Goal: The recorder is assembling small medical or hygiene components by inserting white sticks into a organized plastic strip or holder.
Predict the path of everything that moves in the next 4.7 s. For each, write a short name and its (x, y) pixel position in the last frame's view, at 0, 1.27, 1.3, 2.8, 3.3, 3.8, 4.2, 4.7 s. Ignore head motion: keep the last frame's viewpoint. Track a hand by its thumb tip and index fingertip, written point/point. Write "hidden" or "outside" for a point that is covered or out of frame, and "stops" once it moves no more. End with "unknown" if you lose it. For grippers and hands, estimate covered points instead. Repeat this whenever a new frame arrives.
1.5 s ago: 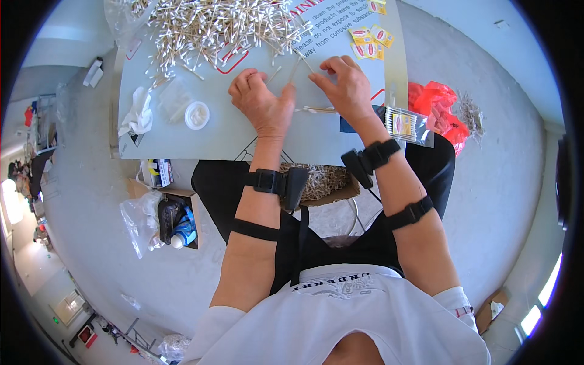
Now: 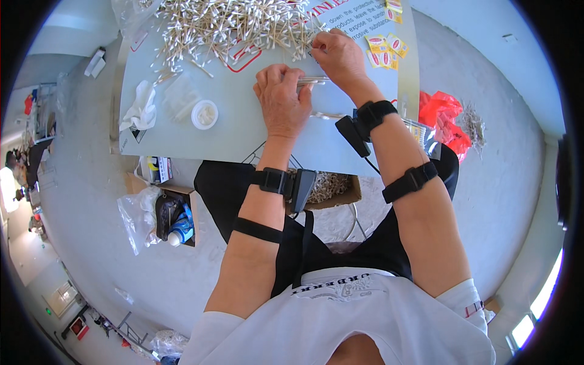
left hand: (309, 88)/(302, 77) (298, 92)/(298, 75) (295, 93)/(297, 74) (279, 55)/(268, 58) (267, 73)/(266, 72) (283, 95)/(284, 95) (274, 61)/(279, 52) (283, 71)/(284, 70)
right hand: (315, 50)/(317, 43) (368, 149)/(367, 146) (368, 167)/(367, 163) (337, 120)/(342, 105) stops

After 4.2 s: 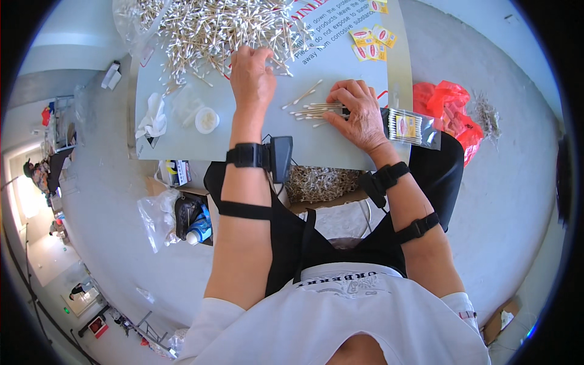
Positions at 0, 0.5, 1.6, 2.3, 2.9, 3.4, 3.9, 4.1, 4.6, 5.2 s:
first bunch of cotton swabs: (320, 111) (320, 111) (325, 114) (343, 114) (343, 111) (344, 111) (343, 112) (343, 111) (344, 109) (348, 113)
left hand: (267, 66)/(270, 57) (276, 74)/(277, 73) (310, 106)/(302, 85) (325, 112)/(326, 84) unknown
right hand: (329, 115)/(334, 103) (331, 115)/(336, 104) (362, 97)/(357, 80) (359, 111)/(358, 99) (358, 83)/(361, 82) (358, 100)/(360, 99) (356, 103)/(359, 102) (357, 103)/(361, 103) (359, 106)/(362, 104) (365, 120)/(368, 118)

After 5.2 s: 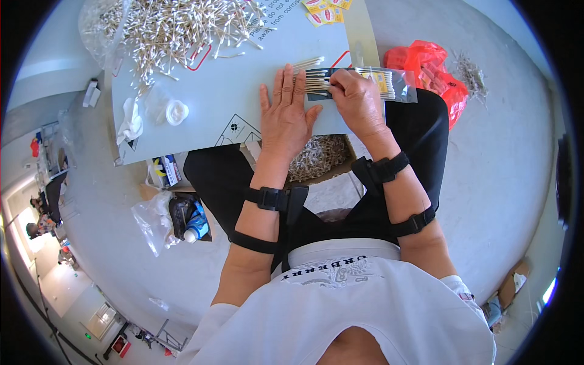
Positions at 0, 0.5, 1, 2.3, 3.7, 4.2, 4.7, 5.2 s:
left hand: (317, 106)/(298, 71) (319, 107)/(299, 71) (320, 106)/(297, 70) (321, 107)/(296, 70) (286, 100)/(290, 92) (292, 102)/(290, 97) (301, 74)/(303, 62) (305, 70)/(296, 52)
right hand: (333, 85)/(335, 83) (331, 78)/(332, 82) (331, 86)/(334, 84) (333, 79)/(332, 83) (318, 91)/(321, 87) (318, 88)/(321, 85) (343, 76)/(341, 63) (345, 67)/(338, 51)

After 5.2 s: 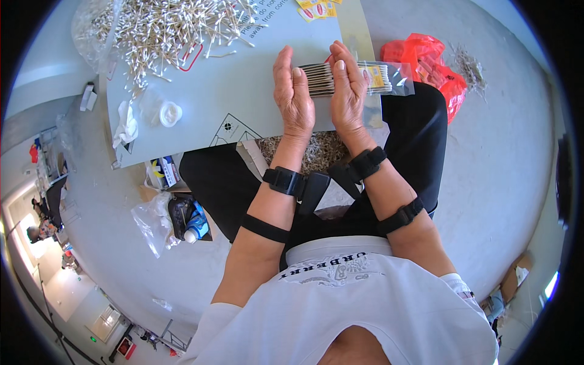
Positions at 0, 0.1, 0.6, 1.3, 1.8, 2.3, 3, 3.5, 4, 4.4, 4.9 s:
left hand: (298, 66)/(290, 48) (301, 66)/(294, 48) (267, 68)/(271, 51) (270, 63)/(268, 43) (278, 68)/(272, 47) (284, 66)/(276, 47) (289, 84)/(290, 77) (289, 78)/(290, 71) (298, 90)/(301, 82) (300, 93)/(303, 83) (289, 60)/(282, 43)
right hand: (340, 61)/(333, 46) (344, 59)/(336, 45) (365, 53)/(355, 38) (352, 59)/(344, 43) (334, 65)/(336, 49) (319, 90)/(317, 76) (321, 87)/(316, 77) (320, 88)/(315, 80) (324, 88)/(321, 78) (322, 89)/(322, 82) (355, 60)/(346, 45)

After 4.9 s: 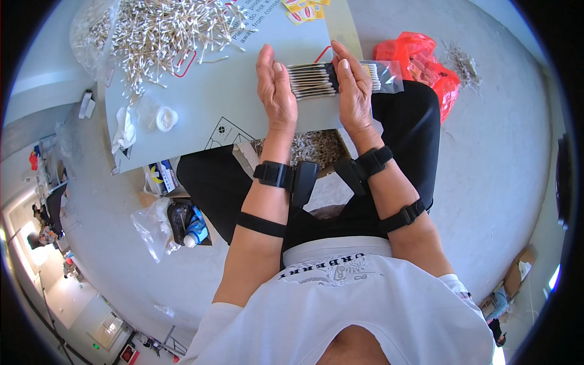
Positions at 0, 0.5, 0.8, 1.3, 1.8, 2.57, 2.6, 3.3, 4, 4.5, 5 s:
first bunch of cotton swabs: (310, 80) (313, 79) (316, 79) (317, 80) (318, 79) (330, 77) (330, 77) (347, 75) (352, 76) (356, 74) (356, 74)
clear plastic swab pouch with yellow label: (377, 77) (377, 77) (377, 77) (377, 77) (377, 77) (357, 76) (358, 76) (366, 75) (358, 76) stops
left hand: (278, 62)/(271, 47) (308, 73)/(287, 47) (334, 104)/(304, 60) unknown
right hand: (343, 60)/(334, 45) (336, 82)/(334, 75) (331, 84)/(333, 83) (334, 87)/(337, 86) (334, 94)/(327, 61) (353, 75)/(356, 50) (353, 75)/(356, 50) (370, 56)/(364, 70) (370, 55)/(360, 67) (265, 69)/(264, 61) (276, 101)/(277, 98)

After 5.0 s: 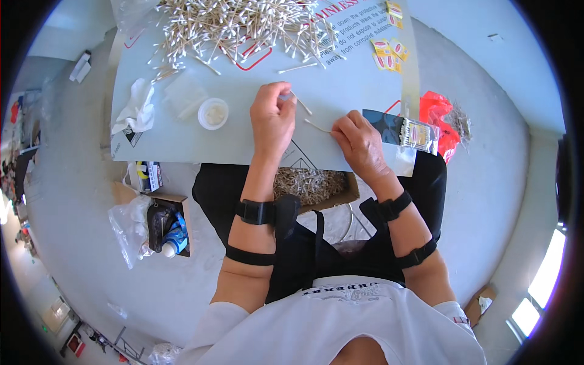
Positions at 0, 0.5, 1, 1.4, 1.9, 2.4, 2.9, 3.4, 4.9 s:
second bunch of cotton swabs: (300, 103) (306, 105) (308, 94) (310, 95) (314, 100) (313, 99) (310, 94) (327, 111) (327, 110)
left hand: (292, 96)/(290, 87) (298, 103)/(302, 92) (302, 104)/(298, 85) (302, 103)/(299, 88) (307, 107)/(305, 98) (309, 105)/(305, 85) (307, 106)/(304, 83) (322, 117)/(322, 109) (321, 116)/(321, 90)
right hand: (335, 133)/(340, 131) (345, 169)/(350, 162) (324, 78)/(324, 74) (337, 78)/(338, 68) (331, 73)/(330, 62) (328, 81)/(328, 70) (331, 88)/(334, 82) (318, 54)/(333, 55) (321, 73)/(313, 68)

